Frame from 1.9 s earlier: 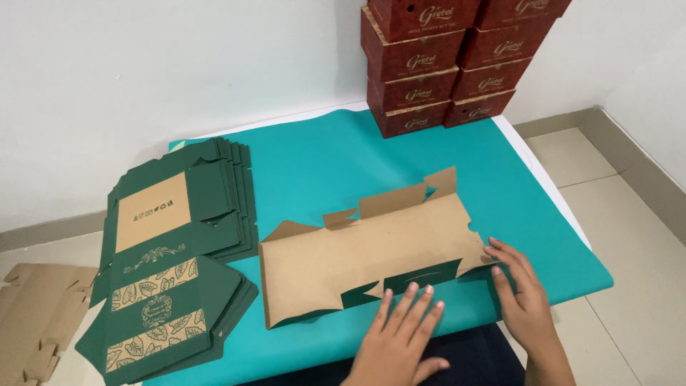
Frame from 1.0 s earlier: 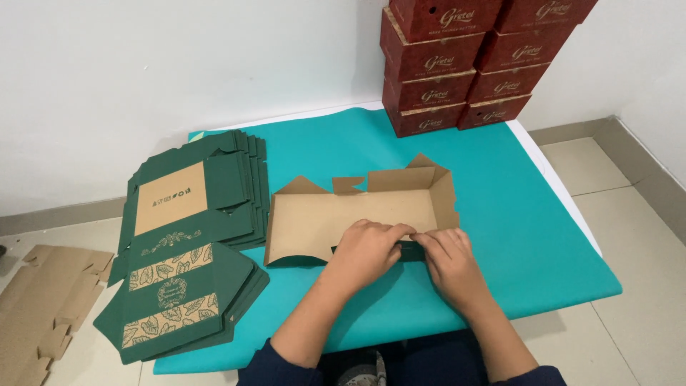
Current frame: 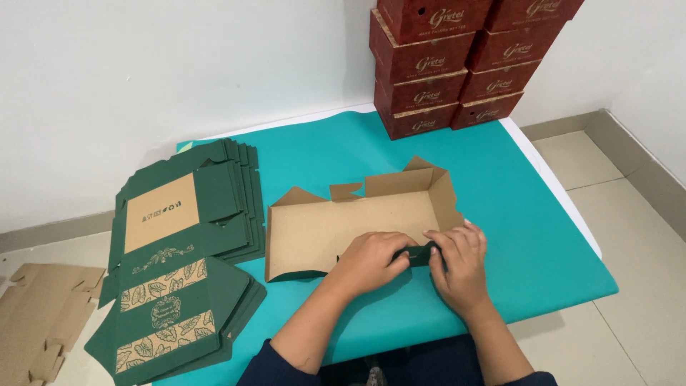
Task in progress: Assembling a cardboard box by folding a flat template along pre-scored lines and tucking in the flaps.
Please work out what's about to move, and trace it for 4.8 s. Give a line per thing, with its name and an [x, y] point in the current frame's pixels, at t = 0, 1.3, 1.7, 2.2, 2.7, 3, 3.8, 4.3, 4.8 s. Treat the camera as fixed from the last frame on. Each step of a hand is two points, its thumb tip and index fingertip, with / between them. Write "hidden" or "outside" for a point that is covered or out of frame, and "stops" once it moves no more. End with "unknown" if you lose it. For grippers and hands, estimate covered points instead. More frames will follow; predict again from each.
green cardboard box with leaf pattern: [364, 223] [363, 224] [361, 225] [364, 218] [363, 223] [360, 228] [370, 216] [372, 215] [382, 210]
left hand: [408, 256]/[413, 248] [417, 253]/[415, 252] [417, 253]/[416, 252] [412, 252]/[410, 221] [344, 267]/[342, 259] [353, 267]/[356, 273] [391, 258]/[386, 256] [397, 256]/[392, 258] [414, 251]/[408, 262]
right hand: [433, 247]/[425, 232] [462, 248]/[448, 237] [445, 255]/[439, 244] [442, 252]/[436, 247] [444, 250]/[434, 244] [442, 251]/[427, 237] [438, 252]/[425, 242] stops

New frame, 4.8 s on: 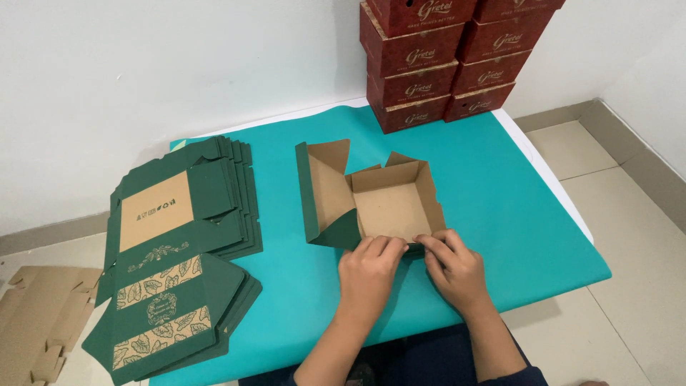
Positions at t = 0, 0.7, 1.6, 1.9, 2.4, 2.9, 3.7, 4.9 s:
green cardboard box with leaf pattern: [372, 204] [372, 203] [326, 204] [344, 202] [373, 194] stops
left hand: [404, 243]/[398, 254] [388, 249]/[392, 250] [339, 265]/[333, 250] [368, 258]/[360, 239] [357, 259]/[358, 246] [356, 259]/[355, 252] stops
right hand: [430, 246]/[418, 238] [464, 239]/[457, 219] [376, 264]/[362, 249] [376, 257]/[367, 235] [397, 242]/[391, 229] [393, 243]/[389, 228] [392, 242]/[378, 229] [374, 251]/[367, 245]

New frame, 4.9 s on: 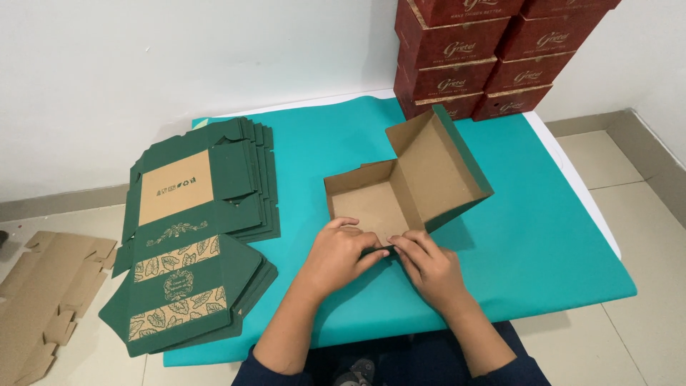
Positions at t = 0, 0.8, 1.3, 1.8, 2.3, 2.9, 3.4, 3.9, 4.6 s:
green cardboard box with leaf pattern: [399, 191] [397, 192] [396, 191] [389, 190] [380, 225] [386, 211] [385, 219] stops
left hand: [382, 254]/[374, 250] [346, 248]/[344, 258] [376, 252]/[364, 257] [388, 260]/[381, 260] [336, 202]/[337, 182] [331, 204]/[333, 179] [326, 211]/[326, 173] [335, 217]/[336, 185] [340, 219]/[338, 195]
right hand: [397, 246]/[390, 240] [401, 247]/[392, 241] [400, 248]/[392, 241] [396, 253]/[393, 243] [426, 241]/[418, 243] [431, 222]/[431, 198] [450, 191]/[451, 147] [443, 214]/[431, 177] [443, 221]/[427, 187]

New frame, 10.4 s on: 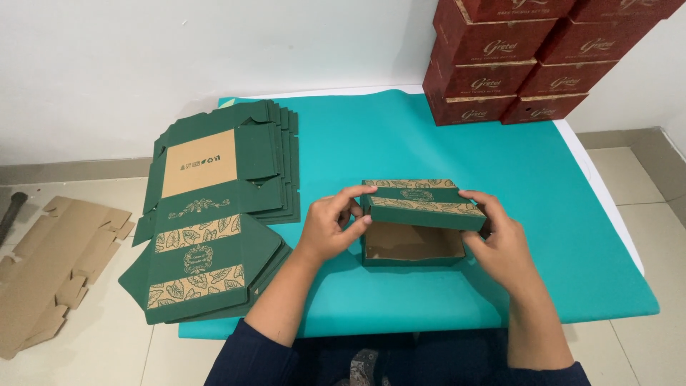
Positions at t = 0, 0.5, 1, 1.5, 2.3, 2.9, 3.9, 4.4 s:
green cardboard box with leaf pattern: [417, 222] [417, 221] [418, 222] [418, 223] [428, 222] [428, 222] [427, 223] [429, 213]
left hand: [371, 218]/[371, 193] [365, 213]/[368, 189] [367, 219]/[369, 192] [368, 224]/[372, 195] [373, 214]/[366, 172] [370, 208]/[375, 188] [365, 202]/[371, 187] [392, 211]/[385, 168]

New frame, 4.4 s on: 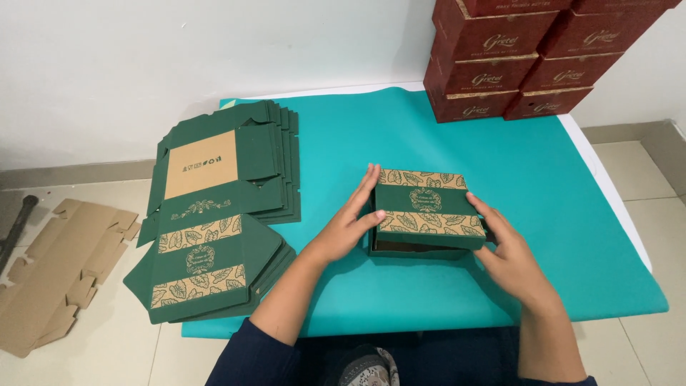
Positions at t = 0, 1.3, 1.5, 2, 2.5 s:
left hand: [387, 210]/[380, 167] [382, 255]/[375, 241] [380, 251]/[379, 245] [381, 252]/[384, 239] [380, 262]/[371, 229]
right hand: [470, 243]/[467, 193] [478, 250]/[469, 241] [478, 251]/[468, 240] [466, 255]/[463, 242] [464, 253]/[463, 249]

